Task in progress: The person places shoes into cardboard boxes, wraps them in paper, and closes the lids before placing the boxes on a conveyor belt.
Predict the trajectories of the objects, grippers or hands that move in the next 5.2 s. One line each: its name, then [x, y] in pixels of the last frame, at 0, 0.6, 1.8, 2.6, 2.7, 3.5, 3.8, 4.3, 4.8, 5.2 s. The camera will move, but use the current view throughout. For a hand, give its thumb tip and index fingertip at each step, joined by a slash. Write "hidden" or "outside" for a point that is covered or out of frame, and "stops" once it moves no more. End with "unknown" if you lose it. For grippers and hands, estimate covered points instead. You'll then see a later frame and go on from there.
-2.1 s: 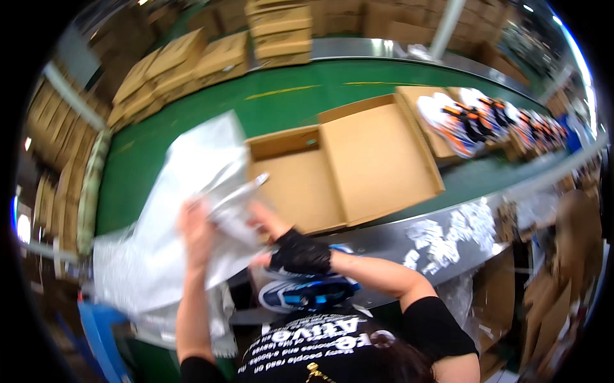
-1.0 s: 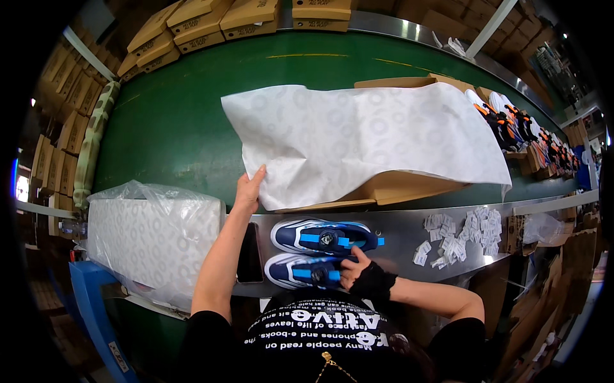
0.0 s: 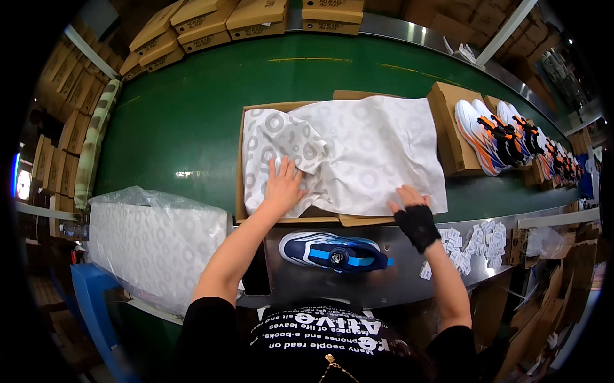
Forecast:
brown cardboard shoe box: [331, 161] [331, 161] [310, 158] [172, 218] [148, 258] hidden hidden hidden hidden hidden
brown cardboard shoe box: [456, 132] [456, 132] [456, 132] [456, 132] [456, 132] [439, 160] [426, 189] [426, 189] [426, 189] [404, 169]
white and orange sneaker: [480, 136] [480, 136] [480, 136] [480, 136] [480, 136] [480, 136] [480, 136] [403, 178] [351, 275] [325, 284]
white and orange sneaker: [499, 131] [499, 131] [499, 131] [499, 131] [499, 131] [499, 131] [499, 131] [440, 169] [392, 249] [350, 255]
left hand: [309, 189]/[301, 169] [312, 264]/[309, 226] [269, 180]/[269, 184] [134, 284]/[146, 261] [132, 309]/[139, 287] outside/[435, 377] unknown
right hand: [392, 204]/[401, 188] [378, 252]/[366, 224] [356, 202]/[337, 188] [386, 228]/[390, 208] [387, 230]/[392, 211] [401, 176]/[406, 184] [418, 238]/[426, 222] [420, 221]/[425, 194] [383, 301]/[389, 282] [369, 241]/[365, 224]

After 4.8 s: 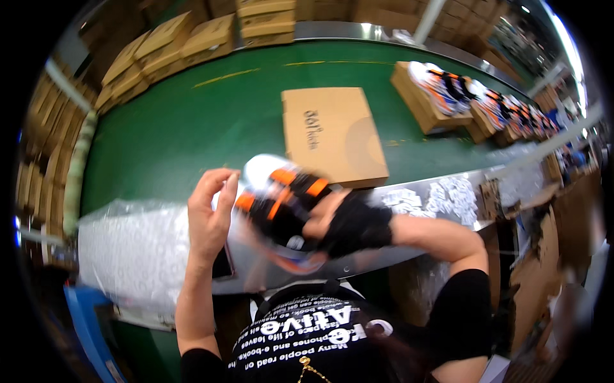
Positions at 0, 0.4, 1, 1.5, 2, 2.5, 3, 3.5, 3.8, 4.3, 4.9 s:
brown cardboard shoe box: [333, 134] [326, 137] [336, 131] [253, 132] stops
white and orange sneaker: [273, 228] [275, 259] [275, 259] [275, 259] [275, 259] [275, 259] [275, 259] [267, 255] [277, 149] hidden hidden
white and orange sneaker: [297, 190] [289, 226] [280, 224] [280, 224] [280, 224] [280, 224] [280, 224] [280, 224] [280, 224] [280, 224] [288, 224]
small white desiccant packet: hidden hidden hidden [385, 232] [248, 168] hidden hidden hidden hidden hidden hidden
white patterned wrapping paper: hidden hidden hidden [135, 259] [140, 265] [181, 170] [308, 131] [303, 133] [274, 135] [270, 132] [274, 139]
left hand: [234, 185]/[238, 177] [276, 204]/[270, 205] [243, 184]/[238, 171] [168, 231]/[168, 231] [143, 259]/[145, 263] [250, 137]/[243, 124] [222, 163]/[202, 150] [217, 169]/[219, 170] [185, 178]/[185, 177] [248, 163]/[242, 147] [266, 233]/[259, 204]
right hand: [316, 254]/[319, 234] [311, 214]/[302, 196] [389, 173]/[391, 169] [384, 229]/[388, 224] [307, 181]/[307, 160] [278, 150]/[291, 132] [455, 143]/[477, 141] [303, 265]/[304, 263] [287, 176]/[296, 186] [268, 187]/[265, 166] [333, 218]/[334, 214]

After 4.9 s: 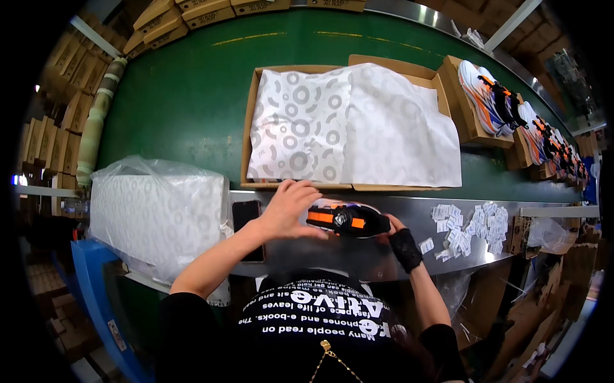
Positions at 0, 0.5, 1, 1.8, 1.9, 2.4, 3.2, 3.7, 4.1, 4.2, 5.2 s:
brown cardboard shoe box: [347, 126] [347, 126] [347, 126] [300, 121] [301, 119] [234, 160] [152, 317] [138, 318] [164, 325] [154, 318] hidden
white and orange sneaker: [341, 219] [318, 163] [327, 130] hidden hidden hidden hidden hidden hidden hidden hidden
white and orange sneaker: [480, 98] [480, 98] [480, 98] [480, 98] [480, 98] [480, 98] [480, 98] [480, 98] [480, 98] [480, 98] [417, 154]
white and orange sneaker: [499, 98] [499, 98] [499, 98] [499, 98] [499, 98] [499, 98] [499, 98] [499, 98] [499, 98] [499, 98] [453, 144]
left hand: [318, 226]/[316, 193] [301, 194]/[294, 174] [325, 131]/[324, 139] [263, 145]/[265, 146] [260, 135]/[269, 140] [180, 147]/[215, 140] [130, 305]/[146, 281] [147, 351]/[146, 329] [167, 337]/[175, 325] [159, 317]/[171, 309] [319, 144]/[313, 129]
right hand: [386, 221]/[385, 215] [369, 225]/[362, 196] [377, 204]/[374, 196] [364, 173]/[344, 156] [367, 171]/[347, 151] [386, 162]/[395, 140] [237, 315]/[206, 278] [345, 208]/[348, 187] [389, 192]/[397, 176] [420, 163]/[430, 147] [442, 164]/[456, 142]

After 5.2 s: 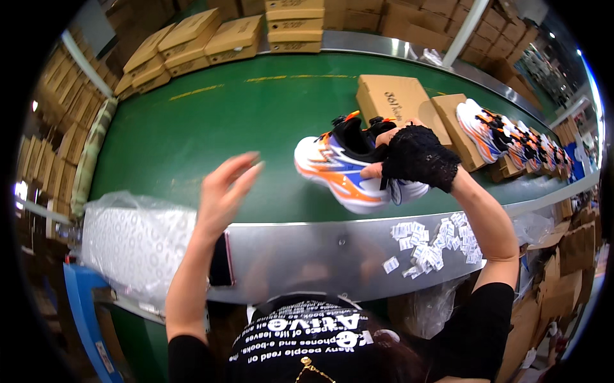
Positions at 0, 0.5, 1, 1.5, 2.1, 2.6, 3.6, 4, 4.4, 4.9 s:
brown cardboard shoe box: [398, 107] [398, 107] [398, 107] [361, 122] [312, 155] stops
white and orange sneaker: [343, 172] [294, 258] [292, 276] [292, 276] [292, 276] [292, 276] [292, 276] [292, 276] [263, 262] [243, 165]
white and orange sneaker: [389, 158] [314, 228] [298, 245] [293, 241] stops
small white desiccant packet: hidden hidden [394, 263] [394, 263] [393, 261] [324, 182] hidden hidden hidden hidden
white patterned wrapping paper: hidden hidden hidden hidden hidden [146, 246] [286, 156] [302, 157] [321, 150] [292, 137]
left hand: [249, 174]/[248, 163] [276, 198]/[278, 194] [293, 232]/[281, 234] [333, 207]/[327, 174] [222, 206]/[222, 200] [158, 261]/[155, 264] [249, 188]/[243, 164] [179, 173]/[174, 180] [218, 182]/[218, 185] [176, 153]/[181, 151]
right hand: [365, 177]/[383, 154] [324, 274]/[336, 245] [342, 158]/[344, 148] [355, 152]/[353, 135] [377, 259]/[384, 253] [297, 204]/[304, 177] [446, 146]/[459, 139] [415, 196]/[425, 185] [296, 280]/[307, 268] [250, 175]/[267, 171]

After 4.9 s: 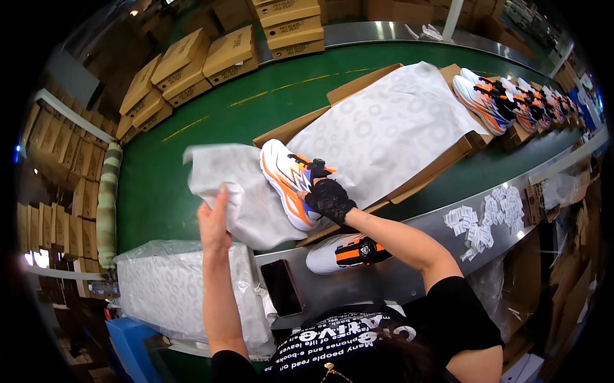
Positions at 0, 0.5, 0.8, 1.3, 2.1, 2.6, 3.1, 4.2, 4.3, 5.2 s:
brown cardboard shoe box: [360, 158] [360, 158] [360, 158] [360, 158] [351, 148] [314, 176] [298, 189] hidden hidden hidden
white and orange sneaker: [293, 184] [304, 225] hidden hidden hidden hidden hidden hidden hidden hidden
white and orange sneaker: [350, 253] [350, 253] [350, 253] [344, 243] [334, 162] hidden hidden hidden hidden hidden
white patterned wrapping paper: [350, 148] [348, 153] [344, 160] [338, 164] [338, 164] hidden hidden hidden hidden hidden
brown cardboard shoe box: [465, 101] [465, 101] [465, 101] [465, 101] [465, 101] [465, 101] [465, 101] [441, 119] [440, 122] [430, 187]
white and orange sneaker: [482, 105] [482, 105] [482, 105] [482, 105] [482, 105] [482, 105] [482, 105] [482, 105] [482, 105] [370, 185]
white and orange sneaker: [494, 94] [494, 94] [494, 94] [494, 94] [494, 94] [494, 94] [494, 94] [494, 94] [494, 94] [404, 155]
left hand: [220, 186]/[224, 183] [310, 182]/[304, 168] [322, 195]/[305, 174] [332, 269]/[317, 238] [312, 176]/[319, 178] [274, 204]/[279, 206] [244, 203]/[268, 196] [196, 319]/[206, 311] [194, 315]/[205, 307] [249, 285]/[253, 279]
right hand: [304, 193]/[318, 185] [344, 200]/[342, 177] [404, 208]/[407, 198] [381, 229]/[367, 225] [387, 192]/[391, 186] [380, 205]/[363, 194] [389, 188]/[367, 147] [431, 155]/[437, 159] [425, 161]/[432, 164] [415, 232]/[421, 221]

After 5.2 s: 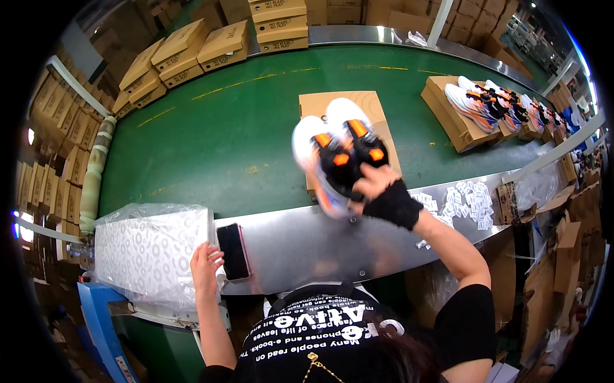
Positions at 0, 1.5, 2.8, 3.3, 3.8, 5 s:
white and orange sneaker: [324, 165] [292, 258] [292, 258] [292, 258] [287, 257] hidden
white and orange sneaker: [359, 139] [302, 220] stops
white patterned wrapping paper: hidden [154, 247] [255, 160] [340, 152] [358, 148] [322, 154]
left hand: [203, 244]/[208, 241] [231, 205]/[230, 201] [303, 149]/[293, 125] [232, 172]/[206, 160] [258, 166]/[261, 171] [292, 180]/[285, 163]
right hand: [357, 202]/[361, 190] [405, 215]/[408, 214] [357, 129]/[368, 119] [478, 164]/[470, 165] [318, 275]/[320, 270] [357, 186]/[363, 175]

